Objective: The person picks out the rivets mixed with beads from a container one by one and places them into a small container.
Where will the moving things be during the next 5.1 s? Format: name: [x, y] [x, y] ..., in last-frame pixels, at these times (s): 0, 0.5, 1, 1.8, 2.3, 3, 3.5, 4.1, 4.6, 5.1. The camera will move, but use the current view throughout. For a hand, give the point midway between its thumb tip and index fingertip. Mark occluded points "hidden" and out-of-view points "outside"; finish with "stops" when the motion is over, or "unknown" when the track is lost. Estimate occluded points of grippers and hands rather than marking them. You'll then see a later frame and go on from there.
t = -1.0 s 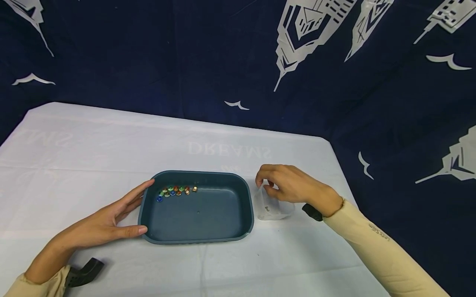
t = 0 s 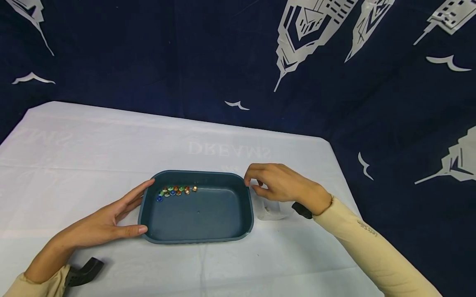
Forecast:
right hand: [256, 187] [246, 188] [234, 192] [214, 193] [200, 196] [186, 194] [186, 195] [189, 197] [189, 197] [192, 198]

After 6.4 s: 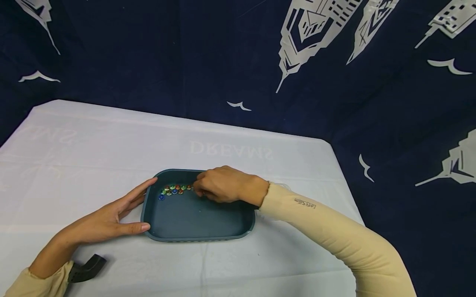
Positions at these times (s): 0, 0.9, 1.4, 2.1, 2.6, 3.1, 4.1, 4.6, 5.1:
small gold rivet: hidden hidden hidden hidden [258, 184] [268, 187] [267, 205] [267, 205] hidden
right hand: [209, 196] [226, 193] [236, 189] [251, 186] [265, 186] [274, 188] [274, 191] [249, 189] [224, 189]

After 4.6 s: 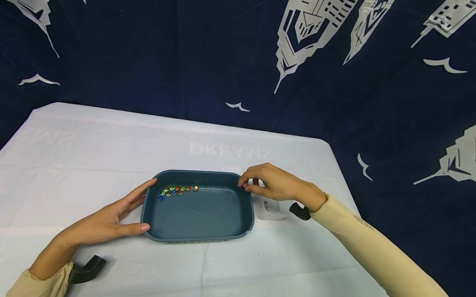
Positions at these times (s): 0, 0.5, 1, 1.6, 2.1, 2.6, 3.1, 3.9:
right hand: [248, 189] [223, 189] [208, 190] [202, 192] stops

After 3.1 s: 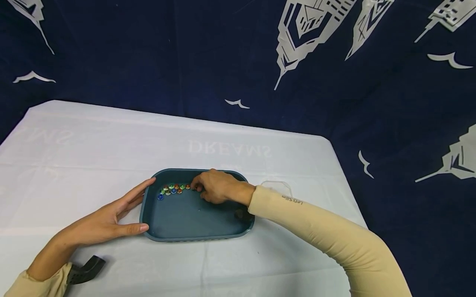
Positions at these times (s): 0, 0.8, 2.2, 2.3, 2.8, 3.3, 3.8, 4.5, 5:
small gold rivet: hidden [197, 192] hidden hidden hidden hidden hidden [228, 185] [251, 180]
right hand: [202, 192] [203, 193] [206, 201] [204, 200] [201, 197] [206, 195] [215, 190] [233, 186] [255, 182]

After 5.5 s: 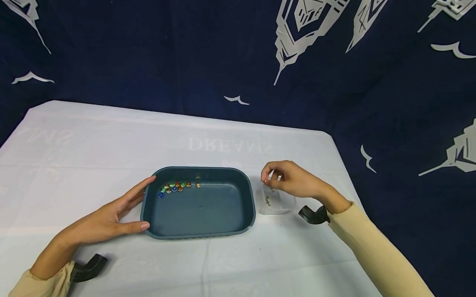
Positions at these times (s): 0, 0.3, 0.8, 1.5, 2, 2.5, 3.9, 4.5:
small gold rivet: [266, 181] [271, 185] [273, 188] [269, 203] [269, 203] [269, 203] hidden hidden
right hand: [270, 183] [277, 187] [280, 189] [277, 188] [272, 187] [265, 187] [235, 185] [216, 184]

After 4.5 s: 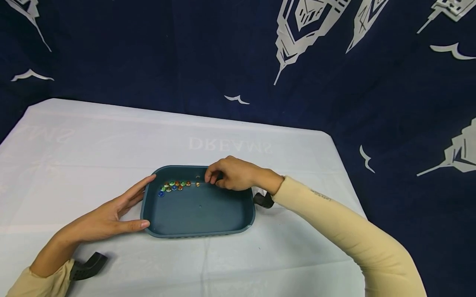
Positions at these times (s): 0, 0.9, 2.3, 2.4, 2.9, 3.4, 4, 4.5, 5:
small gold rivet: [198, 185] hidden hidden [198, 196] [198, 197] [198, 197] [197, 196] [201, 194] [207, 188]
right hand: [217, 183] [205, 188] [205, 195] [205, 196] [205, 199] [205, 198] [204, 198] [207, 194] [213, 190]

